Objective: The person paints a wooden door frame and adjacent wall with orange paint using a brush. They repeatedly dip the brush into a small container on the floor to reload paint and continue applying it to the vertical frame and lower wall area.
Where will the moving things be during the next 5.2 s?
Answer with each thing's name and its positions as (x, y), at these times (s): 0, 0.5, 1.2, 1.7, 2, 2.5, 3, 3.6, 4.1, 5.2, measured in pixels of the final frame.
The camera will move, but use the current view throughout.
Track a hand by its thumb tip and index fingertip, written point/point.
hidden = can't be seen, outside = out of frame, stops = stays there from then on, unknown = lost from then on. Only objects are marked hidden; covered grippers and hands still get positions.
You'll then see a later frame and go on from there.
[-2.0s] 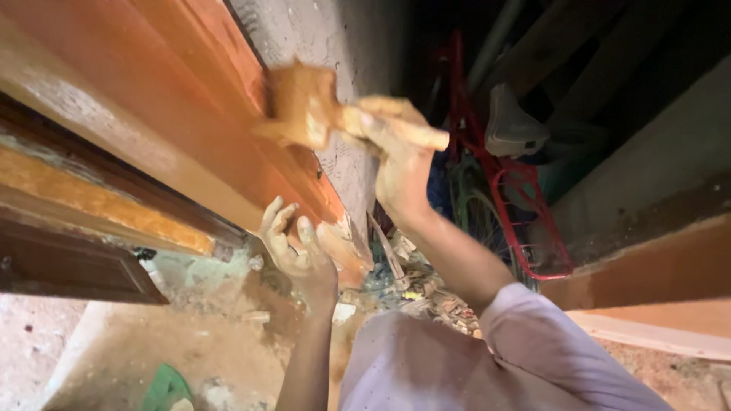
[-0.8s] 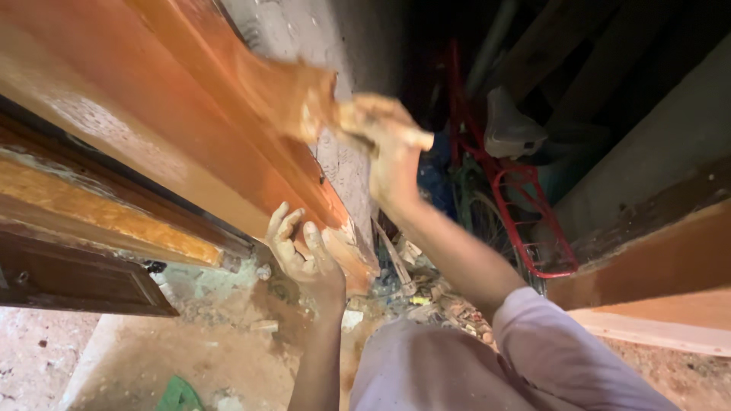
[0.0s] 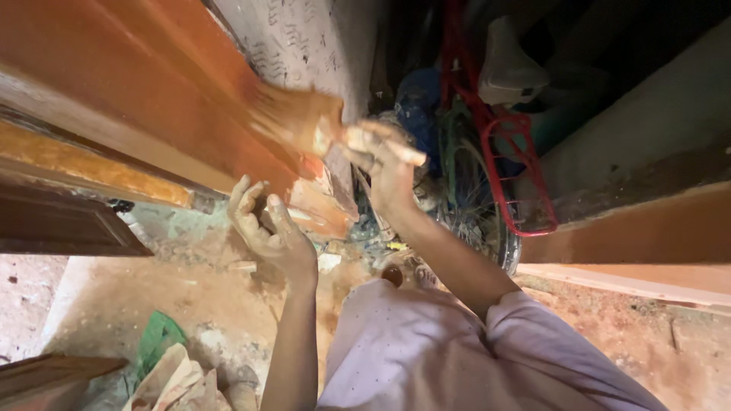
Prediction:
wide wooden-handled paintbrush: (326, 128) (330, 147) (353, 171) (345, 171) (359, 177) (354, 170) (396, 215) (424, 276) (418, 303) (395, 274)
left hand: (272, 199)/(261, 188) (280, 200)/(271, 190) (292, 199)/(280, 189) (303, 206)/(292, 195) (307, 206)/(299, 201) (304, 239)/(294, 233) (298, 265)/(294, 259) (335, 286)/(335, 282) (344, 316)/(344, 316) (368, 307)/(368, 305)
right hand: (370, 138)/(365, 125) (358, 151)/(355, 145) (393, 173)/(373, 169) (377, 175)/(373, 163) (376, 180)/(377, 173) (388, 185)/(385, 174) (422, 222)/(422, 212) (448, 282)/(448, 276) (433, 306)/(437, 303) (390, 281)/(393, 275)

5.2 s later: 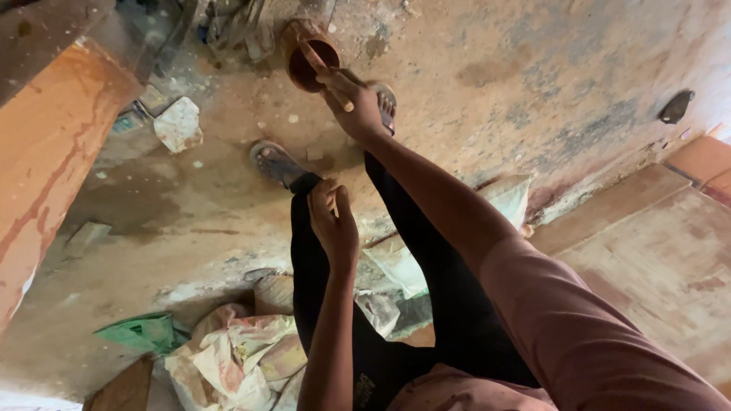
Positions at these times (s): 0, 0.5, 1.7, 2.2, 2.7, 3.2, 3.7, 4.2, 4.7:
wide wooden-handled paintbrush: (319, 66) (319, 77) (344, 73) (334, 99) (430, 113) outside hidden hidden hidden
left hand: (340, 187)/(335, 179) (338, 174)/(332, 167) (334, 176)/(328, 167) (334, 194)/(328, 186) (361, 286)/(347, 270) outside outside outside unknown
right hand: (321, 90)/(317, 74) (323, 107)/(313, 93) (355, 84)/(353, 73) (344, 139)/(328, 126) (483, 120)/(469, 96) outside unknown

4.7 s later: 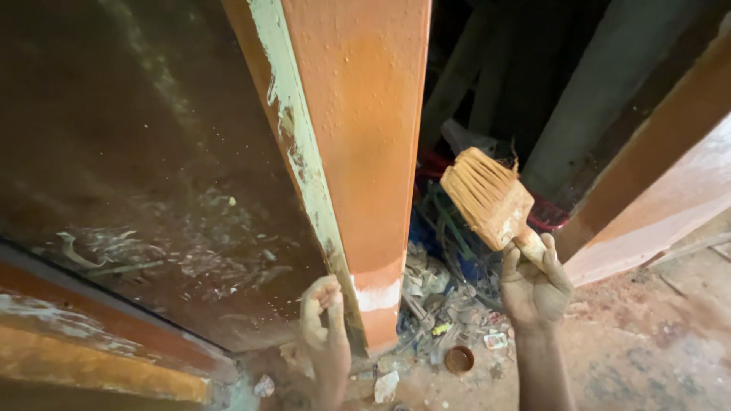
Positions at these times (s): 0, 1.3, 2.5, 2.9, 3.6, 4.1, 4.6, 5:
wide wooden-handled paintbrush: (503, 215) (177, 115) outside (237, 107) (273, 162) (220, 80) (216, 101) (284, 163)
left hand: (336, 297)/(335, 285) (275, 173)/(273, 144) (257, 180)/(272, 155) (265, 178)/(281, 155) (253, 179)/(270, 154) (260, 183)/(277, 162) (254, 185)/(271, 164) (259, 193)/(276, 173)
right hand: (554, 253)/(548, 237) (144, 262)/(184, 203) (162, 101)/(165, 62) (226, 178)/(222, 154) (241, 225)/(253, 205) (204, 183)/(212, 137) (214, 155)/(206, 137) (264, 226)/(258, 196)

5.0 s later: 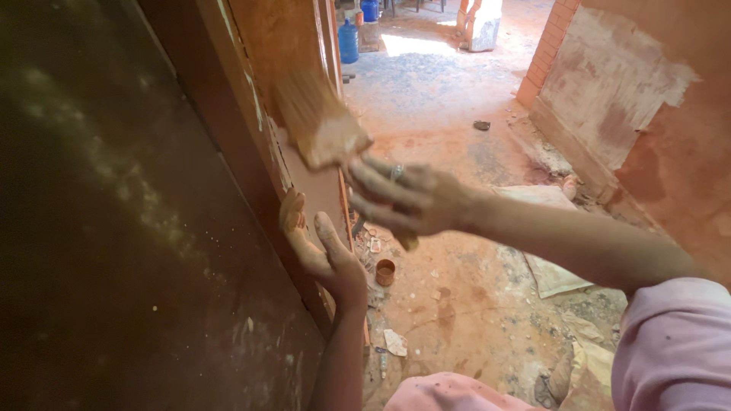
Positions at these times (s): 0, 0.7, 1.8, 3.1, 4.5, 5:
wide wooden-handled paintbrush: (336, 143) (314, 128) (344, 207) (333, 209) (335, 219) (338, 222)
left hand: (318, 216)/(301, 196) (308, 235)/(288, 217) (315, 243)/(301, 225) (306, 258)/(292, 243) (308, 267)/(293, 254) (306, 273)/(291, 260)
right hand: (367, 205)/(346, 187) (352, 200)/(335, 184) (371, 252)/(361, 237) (356, 255)/(338, 245) (369, 272)/(356, 264) (356, 256)/(348, 243)

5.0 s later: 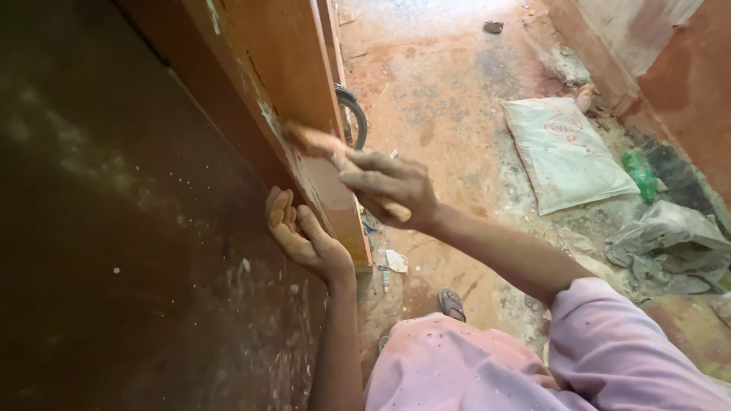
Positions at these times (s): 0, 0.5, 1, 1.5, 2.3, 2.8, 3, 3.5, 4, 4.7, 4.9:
wide wooden-handled paintbrush: (331, 151) (339, 194) (359, 153) (357, 175) (341, 189) (341, 202) (346, 178) (352, 213) (347, 190) (367, 190) (360, 211)
left hand: (301, 209)/(282, 195) (302, 213)/(286, 200) (318, 211)/(302, 197) (319, 220)/(304, 207) (311, 225)/(294, 215) (308, 227)/(293, 218) (313, 225)/(299, 215) (315, 231)/(300, 221) (317, 239)/(303, 231) (330, 245)/(316, 235) (334, 252)/(318, 241)
right hand: (355, 189)/(345, 175) (363, 228)/(346, 220) (382, 209)/(376, 203) (377, 214)/(366, 201) (361, 227)/(352, 216) (363, 237)/(348, 229) (364, 218)/(355, 211) (376, 248)/(362, 241) (373, 236)/(368, 230) (389, 237)/(386, 231) (380, 245)/(370, 235)

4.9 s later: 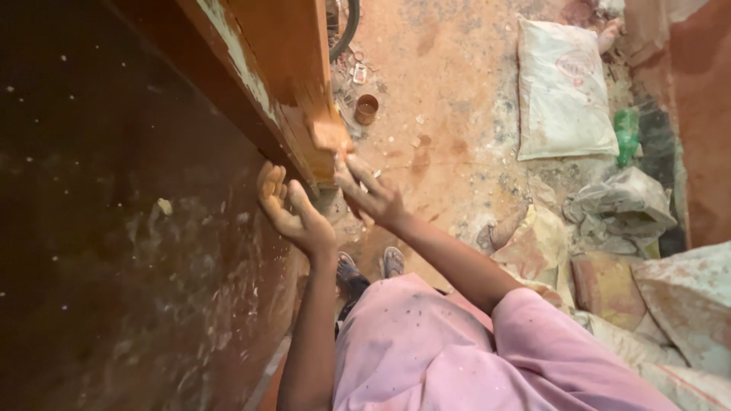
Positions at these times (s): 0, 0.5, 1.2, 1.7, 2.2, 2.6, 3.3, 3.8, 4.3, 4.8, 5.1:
wide wooden-handled paintbrush: (332, 139) (352, 121) (340, 131) (318, 163) (314, 145) (327, 140) (331, 160) (331, 154) (345, 151) (335, 181) (321, 151)
left hand: (293, 186)/(275, 170) (315, 190)/(299, 177) (313, 197)/(298, 182) (302, 203)/(289, 190) (307, 206)/(296, 193) (314, 205)/(302, 193) (316, 207)/(306, 193) (318, 207)/(308, 194) (321, 208)/(312, 195) (318, 209)/(309, 197) (318, 213)/(308, 201)
right hand: (349, 183)/(339, 173) (370, 172)/(369, 164) (355, 183)/(352, 175) (330, 198)/(321, 188) (328, 186)/(317, 180) (342, 185)/(335, 179) (339, 196)/(333, 186) (342, 192)/(333, 184) (354, 196)/(353, 190) (342, 208)/(337, 198) (335, 194)/(333, 187)

